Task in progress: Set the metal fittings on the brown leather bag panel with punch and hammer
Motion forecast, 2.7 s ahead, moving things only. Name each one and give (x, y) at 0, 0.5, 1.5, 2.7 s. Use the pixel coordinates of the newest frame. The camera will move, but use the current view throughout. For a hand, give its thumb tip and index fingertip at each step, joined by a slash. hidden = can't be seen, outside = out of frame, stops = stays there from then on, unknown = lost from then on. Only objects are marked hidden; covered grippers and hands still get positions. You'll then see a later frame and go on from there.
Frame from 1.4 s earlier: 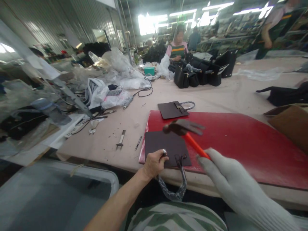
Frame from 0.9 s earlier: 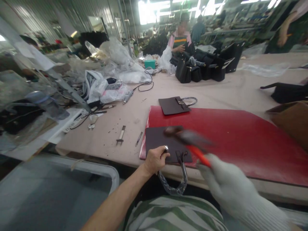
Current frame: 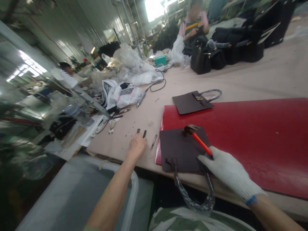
thin round steel punch: (154, 142) (153, 140) (182, 155) (186, 158)
left hand: (145, 138)/(143, 137) (153, 138)/(152, 140) (182, 157)/(185, 157) (185, 160)/(190, 160)

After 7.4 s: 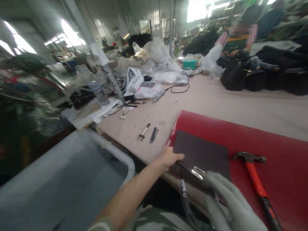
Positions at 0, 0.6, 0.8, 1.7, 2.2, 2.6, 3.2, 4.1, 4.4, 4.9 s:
brown leather bag panel with metal clasp: (201, 160) (197, 159) (197, 160) (199, 161) (202, 170) (208, 178) (204, 174) (205, 177) (206, 174) (205, 155)
two-pronged metal punch: (144, 132) (145, 130) (145, 131) (172, 149) (177, 160) (174, 160) (169, 162) (169, 165) (170, 167) (178, 147)
left hand: (184, 156)/(182, 152) (145, 133)/(139, 133) (145, 136)/(140, 137) (176, 156)/(177, 155) (182, 166)/(180, 166) (180, 167)/(179, 165) (174, 171)/(174, 169) (176, 173)/(176, 171) (176, 175)/(177, 172) (180, 155)/(183, 154)
right hand: (207, 190)/(203, 172) (194, 176)/(191, 161) (193, 178)/(190, 161) (224, 215)/(223, 208) (188, 189)/(180, 184) (182, 194)/(179, 198) (179, 196)/(179, 196) (179, 198)/(178, 191) (178, 196)/(180, 195) (180, 171)/(180, 169)

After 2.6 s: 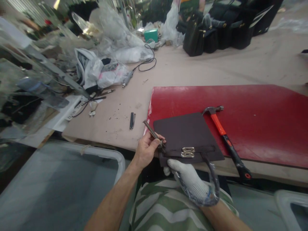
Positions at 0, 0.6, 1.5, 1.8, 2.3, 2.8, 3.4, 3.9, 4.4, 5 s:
claw hammer with orange and black handle: (224, 135) (224, 135) (224, 135) (224, 135) (224, 135) (224, 135) (223, 134) (242, 123) (207, 142) (243, 142)
brown leather bag panel with metal clasp: (187, 138) (183, 136) (184, 138) (184, 135) (181, 120) (180, 124) (179, 124) stops
two-pronged metal punch: (154, 133) (148, 138) (149, 140) (151, 141) (156, 121) (162, 130) (163, 131) (165, 130) (164, 133) (163, 132)
left hand: (161, 138)/(161, 137) (156, 144)/(157, 142) (158, 145)/(159, 143) (159, 146)/(159, 144) (160, 128)/(162, 126) (162, 136)/(164, 131) stops
right hand: (169, 160)/(168, 164) (167, 162)/(168, 162) (166, 164)/(165, 159) (165, 162)/(167, 161) (162, 141)/(163, 140) (176, 150)/(173, 152) (226, 136)/(226, 133) (226, 129)/(220, 136) (205, 143)/(210, 146) (205, 134)/(208, 134)

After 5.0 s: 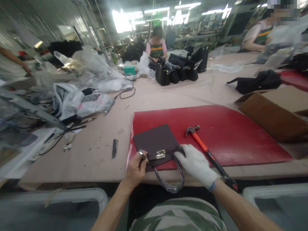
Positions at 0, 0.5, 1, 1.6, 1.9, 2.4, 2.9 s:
brown leather bag panel with metal clasp: (156, 146) (158, 143) (154, 151) (153, 153) stops
two-pronged metal punch: (143, 155) (129, 149) (152, 144) (152, 148) (152, 148) (154, 146) (156, 147)
left hand: (145, 159)/(146, 155) (136, 151)/(137, 151) (159, 147)/(160, 147) (160, 152)/(161, 152) (160, 152)/(161, 152) (161, 152)/(163, 151) (162, 153)/(164, 152)
right hand: (179, 150)/(182, 149) (174, 152)/(173, 153) (169, 164)/(167, 164) (168, 165)/(164, 164) (167, 164)/(164, 163) (169, 170)/(167, 168) (169, 168)/(168, 168)

